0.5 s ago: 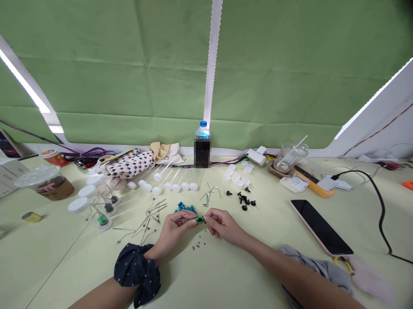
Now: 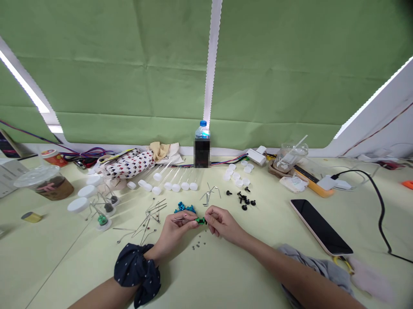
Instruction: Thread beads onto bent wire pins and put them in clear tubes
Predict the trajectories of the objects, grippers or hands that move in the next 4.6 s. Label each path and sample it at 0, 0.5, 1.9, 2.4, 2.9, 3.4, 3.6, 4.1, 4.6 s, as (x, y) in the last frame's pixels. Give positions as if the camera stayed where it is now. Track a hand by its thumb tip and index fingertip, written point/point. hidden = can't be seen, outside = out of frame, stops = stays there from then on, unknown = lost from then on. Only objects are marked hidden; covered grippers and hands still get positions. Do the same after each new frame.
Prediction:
green bead on a wire pin: (201, 221) (199, 218) (201, 220) (197, 219) (206, 223) (211, 216) (213, 214) (217, 203) (222, 195)
clear tube with white base: hidden hidden hidden hidden hidden hidden hidden (162, 196) (198, 211)
left hand: (198, 223)/(198, 222) (197, 221)/(197, 221) (199, 223)/(200, 217) (199, 221)/(199, 217) (204, 228)/(207, 222) (164, 175)/(152, 169) (164, 176)/(153, 174) (170, 198)/(167, 193) (188, 226)/(187, 218)
right hand: (206, 216)/(208, 222) (205, 219)/(209, 228) (205, 216)/(206, 229) (210, 213)/(210, 202) (216, 205)/(210, 210) (226, 196)/(218, 201) (227, 195)/(219, 199) (234, 189)/(225, 192) (240, 183)/(232, 185)

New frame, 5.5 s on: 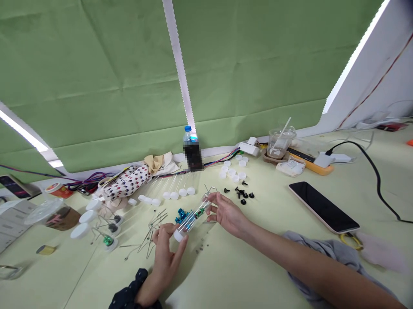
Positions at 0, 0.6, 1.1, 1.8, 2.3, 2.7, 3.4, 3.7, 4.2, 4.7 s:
green bead on a wire pin: (199, 213) (190, 219) (186, 224) (188, 236) (173, 220) (175, 221) (180, 224) (183, 229) stops
small metal hex key: (210, 223) (210, 223) (210, 223) (210, 223) (210, 223) (208, 224) (204, 206) (201, 214) (190, 219) (190, 219)
clear tube with white base: (192, 219) (188, 218) (190, 219) (196, 233) (178, 212) (180, 212) (187, 216) (192, 220) (190, 216) (190, 216)
left hand: (183, 237)/(180, 229) (177, 234)/(179, 225) (178, 235)/(179, 223) (185, 243)/(187, 230) (172, 227)/(168, 217) (173, 227)/(169, 217) (177, 231)/(174, 220) (183, 235)/(180, 225) stops
right hand: (218, 192)/(210, 200) (213, 200)/(205, 203) (210, 205)/(202, 202) (205, 230)/(209, 223) (208, 215)/(210, 214) (213, 222)/(213, 226) (214, 199)/(212, 204) (206, 210)/(210, 203) (228, 185)/(226, 180) (236, 181)/(234, 182)

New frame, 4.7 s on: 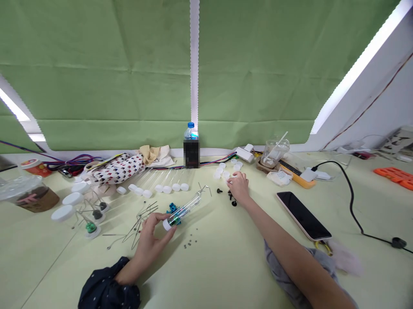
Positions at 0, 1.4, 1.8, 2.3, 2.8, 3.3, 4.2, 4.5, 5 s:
green bead on a wire pin: (174, 221) (175, 223) (175, 225) (176, 225) (176, 225) (176, 227) (176, 237) (139, 240) (78, 254)
small metal hex key: (182, 214) (182, 218) (183, 219) (184, 221) (183, 221) (185, 222) hidden hidden hidden
clear tube with white base: (183, 211) (186, 214) (187, 216) (187, 216) (187, 216) (188, 218) (187, 226) (129, 237) (66, 250)
white tube cap: (230, 181) (206, 201) (207, 202) (207, 203) (206, 203) (207, 205) (200, 215) (117, 231) (47, 240)
left hand: (173, 227)/(169, 218) (174, 228)/(173, 218) (174, 230)/(174, 221) (174, 231)/(174, 222) (175, 231)/(175, 222) (175, 232)/(175, 223) (179, 241)/(182, 226) (138, 249)/(134, 238) (83, 257)/(75, 255)
right hand: (229, 183)/(227, 184) (206, 212)/(199, 201) (206, 213)/(200, 203) (206, 213)/(200, 203) (208, 214)/(199, 201) (207, 216)/(198, 204) (200, 228)/(190, 207) (201, 208)/(195, 199) (203, 207)/(201, 209)

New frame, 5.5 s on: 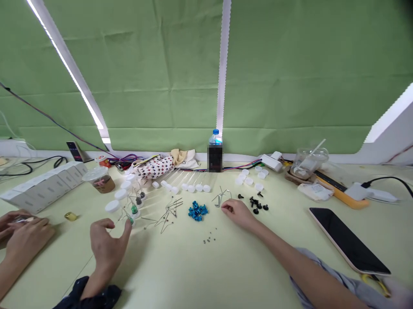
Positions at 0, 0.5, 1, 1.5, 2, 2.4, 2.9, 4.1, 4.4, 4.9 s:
metal wire pin: hidden hidden (185, 193) (212, 208) (214, 203) (214, 203) (213, 200) (215, 201) (215, 200) (222, 209)
blue metallic bead: hidden hidden hidden hidden hidden (205, 206) (204, 195) (206, 197) (207, 199) (214, 214)
left hand: (130, 219)/(116, 222) (177, 204)/(178, 204) (187, 194)/(188, 194) (211, 200)/(210, 203) (209, 210)/(211, 207) (209, 210)/(209, 208) (203, 195)/(204, 192) (205, 198)/(207, 195) (207, 201)/(208, 197) (216, 221)/(222, 211)
right hand: (224, 208)/(222, 210) (224, 209)/(221, 209) (224, 208)/(222, 208) (216, 209)/(215, 210) (218, 207)/(220, 210) (218, 208)/(219, 210) (221, 205)/(220, 205) (222, 204)/(220, 204) (224, 202)/(222, 202) (225, 200)/(227, 193)

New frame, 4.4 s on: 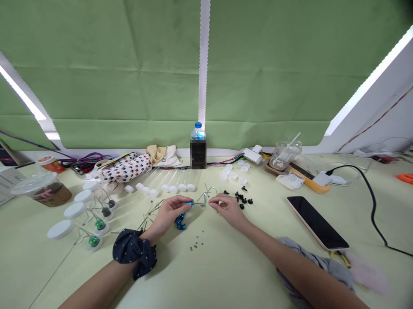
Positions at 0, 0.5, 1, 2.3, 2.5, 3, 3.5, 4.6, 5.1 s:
metal wire pin: (200, 203) (209, 213) (207, 214) (190, 193) stops
blue metallic bead: (191, 203) (200, 220) (203, 224) (192, 203) stops
small metal hex key: hidden hidden hidden (211, 211) (215, 214) (211, 213) (205, 238) hidden hidden
left hand: (191, 206)/(193, 200) (204, 228)/(208, 215) (206, 232)/(210, 220) (189, 203)/(192, 196) stops
right hand: (211, 204)/(208, 204) (212, 203)/(213, 194) (210, 204)/(211, 199) (211, 211)/(213, 214) (214, 208)/(214, 209) (219, 213)/(213, 215) (208, 241)/(204, 244) (208, 240)/(201, 246) (207, 239)/(201, 245)

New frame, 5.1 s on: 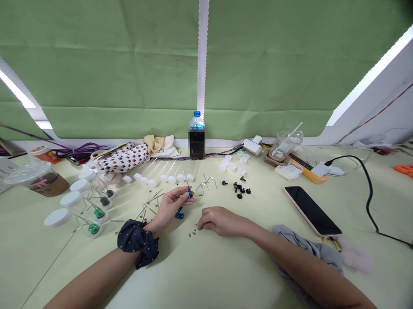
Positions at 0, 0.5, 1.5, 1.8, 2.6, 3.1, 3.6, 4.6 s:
metal wire pin: (188, 185) (190, 186) (196, 193) (196, 192) (197, 193) (197, 194) stops
blue metallic bead: (190, 194) (192, 196) (197, 202) (196, 202) (196, 203) (198, 204) stops
left hand: (189, 194)/(192, 187) (191, 196)/(194, 188) (196, 204)/(198, 198) (197, 206)/(197, 199) (198, 208)/(197, 202) stops
right hand: (205, 226)/(199, 232) (207, 199)/(199, 199) (207, 201)/(198, 200) (207, 201)/(199, 199) (207, 201)/(204, 205) (207, 200)/(205, 205) (208, 200)/(206, 206) (204, 201)/(205, 210)

